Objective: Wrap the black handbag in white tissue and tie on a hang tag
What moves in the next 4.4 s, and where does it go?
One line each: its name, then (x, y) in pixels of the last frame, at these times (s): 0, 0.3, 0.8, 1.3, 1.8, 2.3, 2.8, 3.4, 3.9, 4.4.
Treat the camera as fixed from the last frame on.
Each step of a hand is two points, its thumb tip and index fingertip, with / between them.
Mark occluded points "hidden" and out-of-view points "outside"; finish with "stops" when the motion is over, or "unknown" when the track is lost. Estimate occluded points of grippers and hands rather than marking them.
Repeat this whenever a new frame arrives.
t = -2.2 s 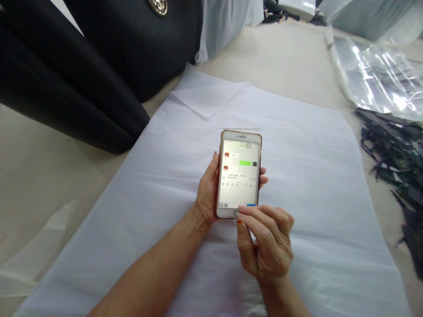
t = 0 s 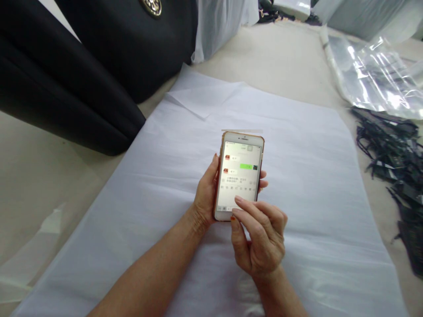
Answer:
right hand: (236, 219)/(233, 213) (244, 213)/(242, 207) (239, 218)/(236, 212) (235, 218)/(232, 212) (236, 220)/(234, 217) (242, 216)/(239, 211) (240, 218)/(237, 215) (245, 221)/(240, 218) (243, 226)/(237, 221) (241, 218)/(237, 214)

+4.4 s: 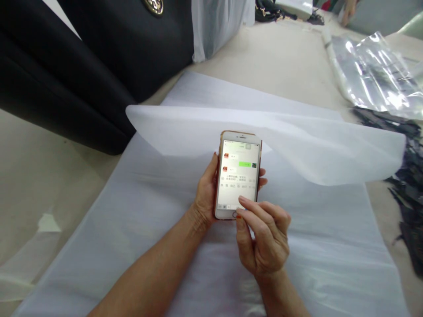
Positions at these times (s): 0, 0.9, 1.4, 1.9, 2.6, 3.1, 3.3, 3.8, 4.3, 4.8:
left hand: (216, 154)/(253, 157) (220, 156)/(259, 162) (221, 156)/(259, 162) (221, 155)/(258, 162) (217, 155)/(255, 160) (213, 154)/(252, 156) (216, 155)/(255, 159) (220, 156)/(258, 163) stops

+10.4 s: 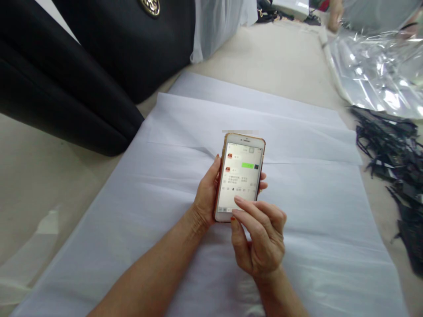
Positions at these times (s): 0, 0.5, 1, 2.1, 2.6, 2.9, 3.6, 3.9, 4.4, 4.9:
white smartphone in case: (240, 178) (238, 177) (236, 176) (232, 174) (228, 172) (233, 174) stops
left hand: (219, 157)/(258, 164) (217, 156)/(256, 163) (213, 156)/(253, 160) (209, 153)/(247, 156) (205, 153)/(241, 150) (209, 155)/(248, 155) (210, 154)/(251, 159) (210, 155)/(253, 159) stops
right hand: (236, 220)/(233, 215) (238, 221)/(234, 214) (241, 220)/(238, 215) (248, 217)/(245, 211) stops

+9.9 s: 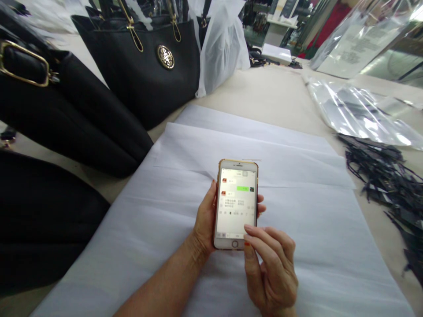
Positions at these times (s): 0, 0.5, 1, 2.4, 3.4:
white smartphone in case: (236, 204) (236, 205) (228, 198) (238, 206) (238, 210)
left hand: (216, 181)/(254, 188) (215, 181)/(253, 188) (206, 178)/(241, 176) (218, 182)/(255, 191) (224, 184)/(251, 188)
right hand: (250, 246)/(244, 241) (251, 246)/(245, 241) (254, 245)/(250, 240) (261, 280)/(254, 279) (221, 204)/(221, 204)

